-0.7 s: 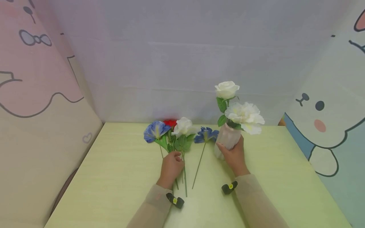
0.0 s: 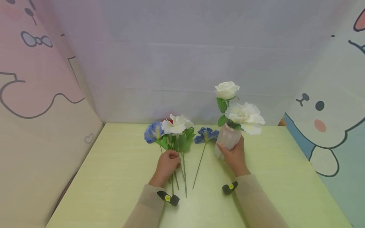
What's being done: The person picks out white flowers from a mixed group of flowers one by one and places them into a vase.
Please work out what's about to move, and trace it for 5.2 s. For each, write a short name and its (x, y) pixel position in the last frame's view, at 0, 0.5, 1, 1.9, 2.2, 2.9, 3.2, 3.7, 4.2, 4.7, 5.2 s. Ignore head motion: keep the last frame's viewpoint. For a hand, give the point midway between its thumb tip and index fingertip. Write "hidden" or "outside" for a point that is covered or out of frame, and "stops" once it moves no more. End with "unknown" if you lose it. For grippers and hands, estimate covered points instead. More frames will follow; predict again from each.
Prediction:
white iris with yellow markings: (175, 125) (168, 121) (162, 122) (145, 127) (146, 129) (143, 124) (146, 121) (141, 123) (143, 124) (157, 115) (165, 99)
left hand: (179, 157) (179, 156) (178, 150) (174, 149) (174, 148) (169, 144) (169, 143) (168, 144) (170, 144) (181, 139) (187, 127)

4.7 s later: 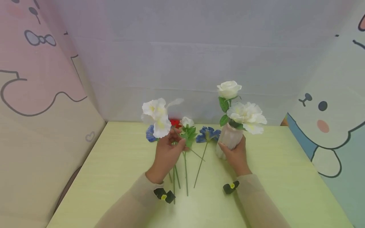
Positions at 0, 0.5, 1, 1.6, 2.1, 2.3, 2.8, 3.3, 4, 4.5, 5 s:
white iris with yellow markings: (159, 115) (167, 99) (169, 89) (171, 91) (178, 94) (181, 94) (190, 96) (198, 98) (204, 102) (208, 104) (208, 107)
left hand: (183, 138) (189, 126) (195, 113) (199, 107) (206, 107) (208, 106) (214, 107) (214, 111) unknown

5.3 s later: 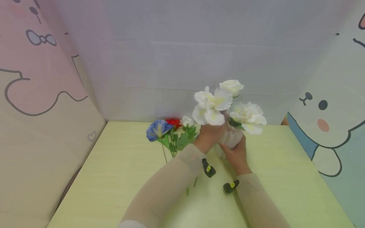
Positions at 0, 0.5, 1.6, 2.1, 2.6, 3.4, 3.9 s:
white iris with yellow markings: (212, 106) (219, 104) hidden (226, 111) (225, 113) stops

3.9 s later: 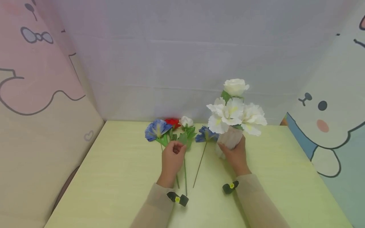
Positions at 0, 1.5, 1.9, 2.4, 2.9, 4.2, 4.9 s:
white rose with leafy stem: (186, 122) (186, 122) (186, 122) (191, 123) (190, 121) (181, 97) (169, 94)
left hand: (184, 146) (184, 157) (182, 162) (184, 157) (183, 156) (182, 148) (182, 150)

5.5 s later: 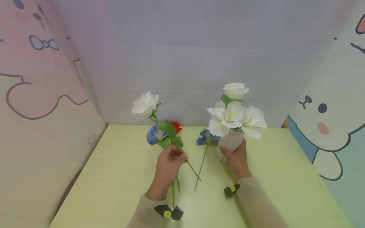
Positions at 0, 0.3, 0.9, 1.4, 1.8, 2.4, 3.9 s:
white rose with leafy stem: (146, 105) (126, 119) (129, 119) (132, 114) (140, 110) (145, 100) (195, 94)
left hand: (183, 154) (182, 152) (184, 146) (188, 142) (194, 139) (208, 130) (229, 122)

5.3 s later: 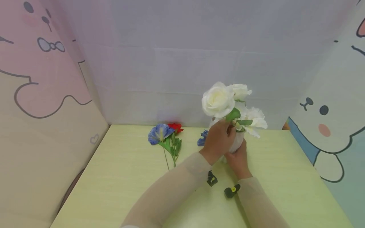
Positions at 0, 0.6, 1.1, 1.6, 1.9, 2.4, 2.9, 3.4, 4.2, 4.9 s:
white rose with leafy stem: (218, 101) (213, 102) (196, 100) (218, 100) (223, 105) (228, 95) (227, 108) (230, 109) (229, 111) (232, 113)
left hand: (232, 129) (231, 128) (226, 119) (232, 121) (233, 122) (234, 124) (230, 133) (233, 129) (230, 128) unknown

